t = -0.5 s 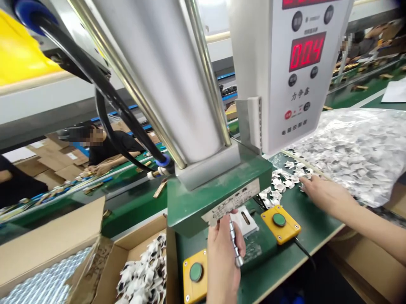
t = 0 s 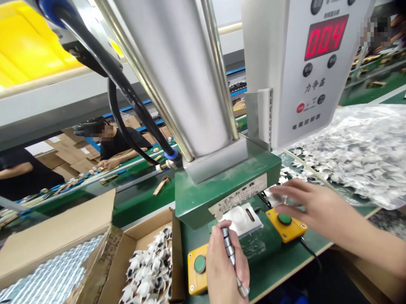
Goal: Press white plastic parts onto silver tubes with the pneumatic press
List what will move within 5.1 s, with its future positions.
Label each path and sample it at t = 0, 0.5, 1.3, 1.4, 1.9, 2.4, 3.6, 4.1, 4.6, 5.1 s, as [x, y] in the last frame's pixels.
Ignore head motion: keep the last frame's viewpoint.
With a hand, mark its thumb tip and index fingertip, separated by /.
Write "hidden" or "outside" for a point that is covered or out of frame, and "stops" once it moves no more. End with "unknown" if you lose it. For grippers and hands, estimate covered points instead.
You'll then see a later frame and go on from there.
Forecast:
stack of silver tubes: [233, 260] [212, 276] [215, 282] hidden hidden hidden outside [237, 254] [243, 227] [215, 253]
white plastic part: [274, 198] [240, 215] [241, 213] [235, 218] [235, 218] [235, 218] [165, 253] hidden hidden hidden
left hand: [218, 225]/[231, 223] [198, 251]/[211, 250] [205, 255]/[212, 250] [204, 257]/[208, 252] unknown
right hand: [277, 206]/[270, 195] [237, 219]/[236, 219] [239, 223]/[234, 213] [247, 221]/[239, 206] [291, 229]/[275, 215] [275, 218]/[267, 205] [146, 245]/[155, 227] [281, 237]/[272, 234] [293, 194]/[276, 190] [283, 193]/[276, 187]

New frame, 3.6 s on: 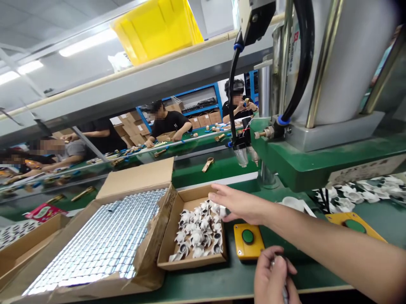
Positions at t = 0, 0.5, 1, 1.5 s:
stack of silver tubes: [283, 285] [299, 232] [312, 209] [277, 223]
white plastic part: hidden hidden [344, 192] [361, 188]
left hand: [273, 254]/[282, 253] [288, 203]/[291, 201] [305, 186]/[302, 192] [268, 195]/[264, 195]
right hand: [212, 198]/[212, 190] [355, 234]/[337, 230] [363, 201]/[337, 193] [358, 193]/[346, 186]

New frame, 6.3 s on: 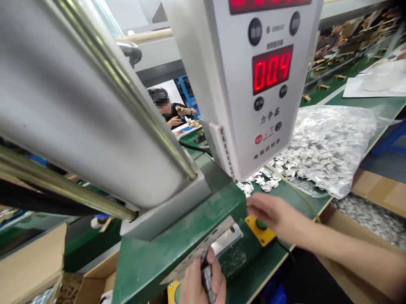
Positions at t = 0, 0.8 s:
right hand: [254, 211]/[241, 210] [243, 217]/[241, 210]

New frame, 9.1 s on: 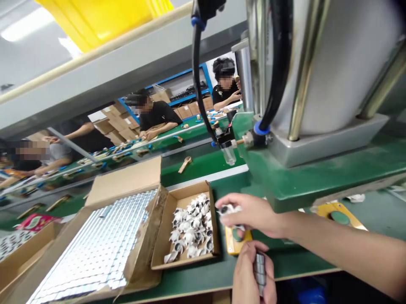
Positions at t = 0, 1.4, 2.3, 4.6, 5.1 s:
stack of silver tubes: [260, 272] [302, 210] hidden hidden hidden
white plastic part: hidden [356, 182] [292, 221] hidden [295, 206]
left hand: [249, 239]/[267, 251] [308, 190]/[295, 199] [285, 222]/[282, 218] unknown
right hand: [221, 218]/[218, 209] [362, 189]/[345, 174] [311, 230]/[303, 232] [303, 178]/[294, 186] [283, 179]/[284, 190]

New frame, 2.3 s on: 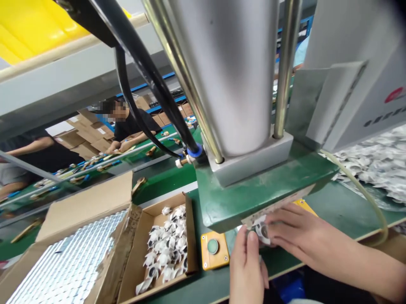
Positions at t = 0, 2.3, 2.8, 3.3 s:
white plastic part: [259, 228] hidden [259, 214] hidden
right hand: [275, 236]/[269, 239] [264, 186]/[258, 194] [248, 188]/[249, 199] [326, 170]/[322, 171]

